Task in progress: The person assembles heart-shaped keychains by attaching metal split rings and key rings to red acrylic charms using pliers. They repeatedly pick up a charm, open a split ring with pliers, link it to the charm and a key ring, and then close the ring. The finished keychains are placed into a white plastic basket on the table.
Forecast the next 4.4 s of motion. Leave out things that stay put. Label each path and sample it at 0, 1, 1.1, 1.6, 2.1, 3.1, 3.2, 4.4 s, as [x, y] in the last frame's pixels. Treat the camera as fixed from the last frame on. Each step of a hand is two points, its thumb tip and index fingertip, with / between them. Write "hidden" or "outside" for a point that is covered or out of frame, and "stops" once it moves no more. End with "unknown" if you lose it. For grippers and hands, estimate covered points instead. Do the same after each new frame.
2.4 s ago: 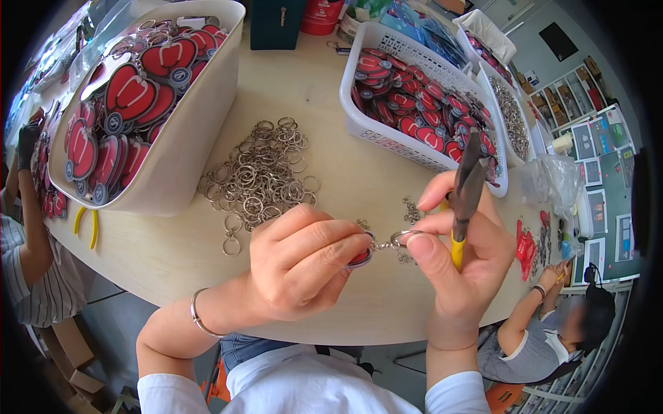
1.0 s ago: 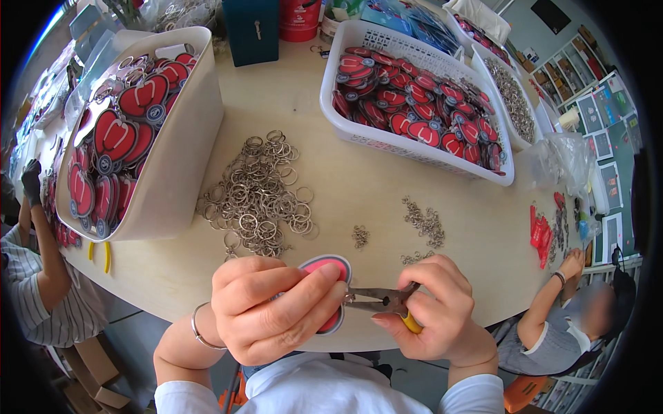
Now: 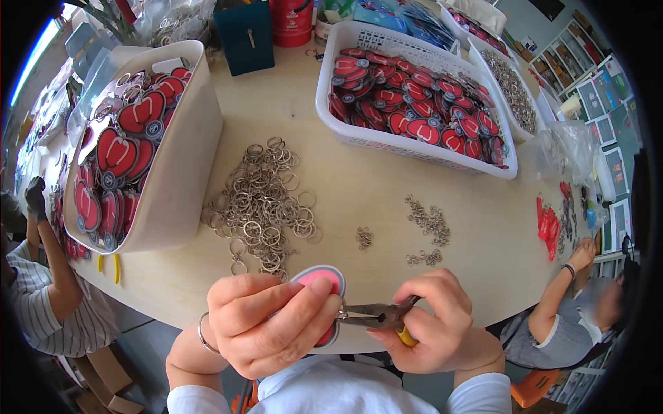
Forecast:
yellow-handled pliers: [392, 316] [393, 311] [396, 308] [411, 254] [456, 214] [369, 214] [366, 214] [375, 194]
red heart charm: [319, 302] [318, 301] [325, 302] [84, 133] [84, 140] stops
red heart charm: hidden hidden hidden hidden hidden [317, 202] [315, 203] [320, 220]
left hand: [313, 302]/[333, 300] [313, 301]/[332, 301] [315, 301]/[337, 301] [70, 133]/[70, 113] [336, 95]/[346, 64] [316, 210]/[309, 185] [313, 213]/[306, 188] [326, 230]/[316, 201]
right hand: [369, 328]/[405, 326] [390, 318]/[415, 314] [393, 318]/[418, 314] [392, 271]/[413, 268] [443, 246]/[429, 234] [373, 238]/[376, 228] [370, 236]/[375, 227] [366, 221]/[374, 213]

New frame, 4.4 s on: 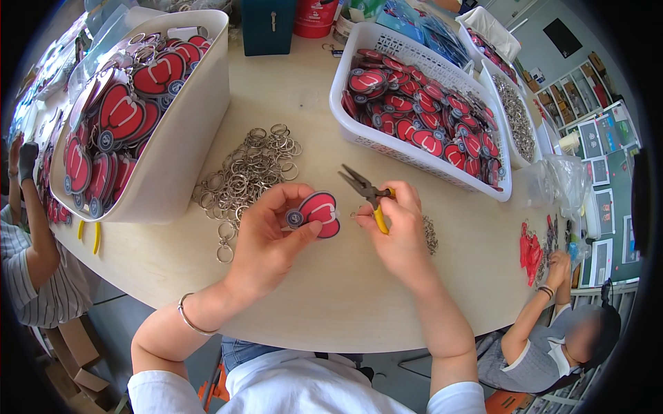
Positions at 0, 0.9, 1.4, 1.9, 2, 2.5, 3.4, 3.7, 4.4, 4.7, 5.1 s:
yellow-handled pliers: [373, 196] [380, 205] [365, 193] [358, 227] [361, 230] [365, 236] [375, 213] [376, 212] [372, 238] [326, 166] [339, 162]
red heart charm: [318, 214] [326, 266] [308, 230] [318, 259] [316, 260] [308, 264] [323, 242] [325, 250] [324, 258] [262, 205] [275, 208]
small metal split ring: [354, 215] [357, 248] hidden hidden hidden hidden [347, 248] [349, 251] [338, 249] [323, 229] [296, 193]
left hand: [323, 225]/[316, 194] [349, 253]/[352, 244] [308, 200]/[316, 187] [341, 241]/[343, 238] [341, 242]/[344, 240] [335, 243]/[337, 245] [336, 252]/[335, 223] [335, 259]/[336, 246] [324, 256]/[327, 246] [279, 200]/[276, 192] [287, 205]/[285, 193]
right hand: [359, 222]/[369, 214] [359, 242]/[356, 240] [358, 220]/[367, 211] [349, 241]/[366, 235] [350, 242]/[368, 239] [346, 252]/[369, 246] [349, 249]/[353, 245] [351, 251]/[355, 247] [345, 248]/[356, 244] [319, 201]/[325, 185] [325, 195]/[334, 185]

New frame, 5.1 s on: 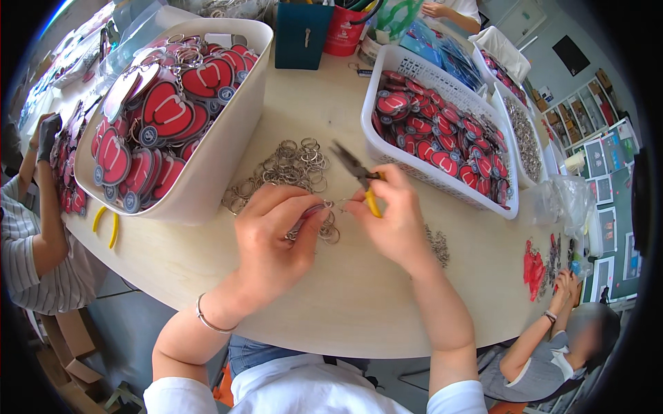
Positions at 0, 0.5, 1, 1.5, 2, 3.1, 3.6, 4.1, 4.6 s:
yellow-handled pliers: [364, 177] [425, 195] [428, 194] [436, 192] [450, 198] [391, 295] [391, 300] [385, 309] [385, 308]
red heart charm: [308, 216] [346, 241] [352, 250] [353, 253] [354, 249] [349, 265] [348, 272] stops
metal key ring with chain: [343, 206] [381, 230] [383, 227] [391, 227] [394, 230] hidden hidden hidden hidden
small metal split ring: [328, 204] [358, 236] [363, 241] [365, 243] [368, 245] [355, 272] [353, 287] [348, 294] [349, 296]
left hand: [319, 214]/[318, 203] [345, 244]/[348, 236] [346, 251]/[352, 242] [345, 253]/[352, 243] [339, 253]/[353, 240] [322, 279]/[350, 255] [324, 283]/[351, 270] [323, 286]/[349, 278] [317, 283]/[349, 280]
right hand: [349, 207]/[359, 198] [384, 227]/[394, 223] [385, 225]/[395, 222] [389, 226]/[401, 223] [399, 238]/[411, 224] [370, 306]/[396, 300] [368, 318]/[394, 308] [365, 319]/[396, 320] [365, 318]/[392, 314]

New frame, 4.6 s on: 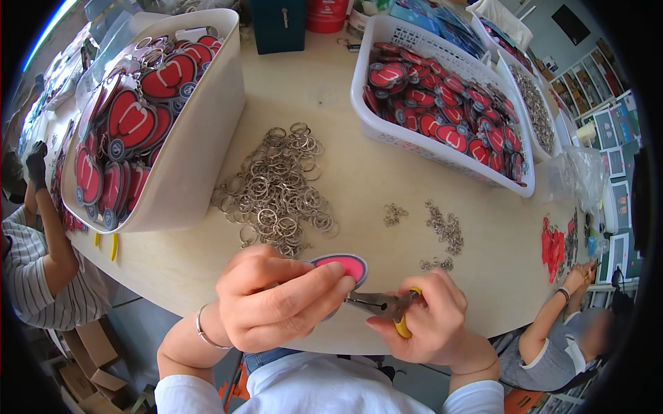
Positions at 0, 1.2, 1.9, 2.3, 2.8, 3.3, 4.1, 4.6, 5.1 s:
yellow-handled pliers: [392, 306] [412, 245] [439, 203] [408, 197] [422, 194] [402, 186] [423, 208] [420, 231] [440, 251]
red heart charm: [340, 275] hidden [96, 102] stops
red heart charm: hidden hidden hidden [399, 70] [353, 224] [342, 220] [357, 241] [363, 253] [351, 252]
small metal split ring: hidden hidden hidden hidden hidden hidden [387, 228] [381, 241] [383, 259]
left hand: [311, 285]/[343, 284] [132, 142]/[135, 100] [368, 82]/[380, 59] [373, 79]/[390, 66] [360, 217]/[359, 205] [346, 215]/[349, 199] [370, 235]/[374, 216] [375, 249]/[383, 227] [376, 262]/[366, 235]
right hand: [370, 318]/[399, 312] [388, 277]/[410, 267] [415, 221]/[418, 210] [403, 220]/[408, 213] [406, 218]/[414, 214] [395, 211]/[399, 203] [390, 228]/[394, 223] [384, 240]/[392, 232] [388, 259]/[395, 249]

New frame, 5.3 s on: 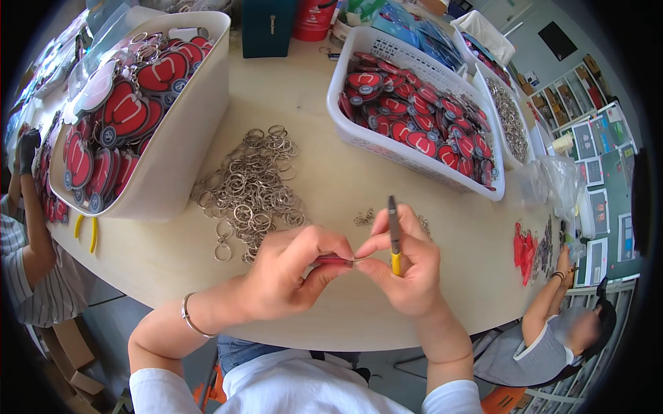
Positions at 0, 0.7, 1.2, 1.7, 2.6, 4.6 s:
yellow-handled pliers: [395, 237] [386, 255] [355, 171] [328, 155] [431, 228] [375, 301]
metal key ring with chain: hidden hidden hidden [313, 184] [375, 254] hidden
small metal split ring: [354, 261] [349, 255] [332, 252] [350, 252] [354, 255] [335, 283]
left hand: [344, 268]/[341, 250] [330, 263]/[342, 247] [313, 259]/[321, 245] [334, 263]/[341, 249] [340, 265]/[341, 258] [308, 278]/[327, 268]
right hand: [354, 264]/[361, 252] [355, 259]/[366, 256] [322, 195]/[329, 186] [321, 181]/[333, 176] [382, 255]/[397, 245] [354, 313]/[384, 312]

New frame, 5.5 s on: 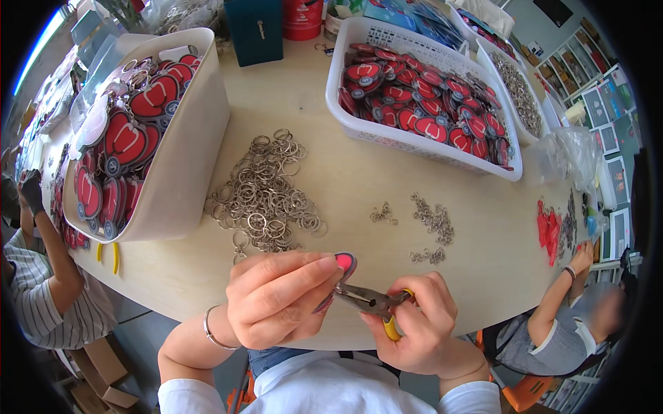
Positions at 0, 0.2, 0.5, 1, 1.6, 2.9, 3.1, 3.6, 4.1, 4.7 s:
yellow-handled pliers: [380, 304] [382, 305] [386, 303] [395, 297] [457, 166] [418, 183] [392, 185] [415, 166] [419, 173] [375, 171]
red heart charm: [339, 274] [339, 274] [342, 273] [349, 269] [104, 122] [94, 122] stops
red heart charm: hidden hidden hidden hidden hidden [327, 205] [333, 213] [347, 219] [350, 229] [338, 222]
left hand: [318, 281]/[331, 273] [319, 280]/[331, 274] [328, 274]/[333, 276] [334, 273]/[332, 282] [94, 134]/[86, 107] [327, 203]/[335, 201] [336, 212]/[342, 204] [352, 218]/[357, 211] [356, 229]/[359, 226] [345, 222]/[344, 218]
right hand: [369, 314]/[393, 315] [377, 314]/[393, 315] [387, 310]/[395, 304] [390, 308]/[404, 301] [436, 189]/[449, 175] [401, 209]/[410, 203] [389, 214]/[396, 203] [401, 195]/[408, 190] [401, 199]/[403, 202] [373, 199]/[375, 187]

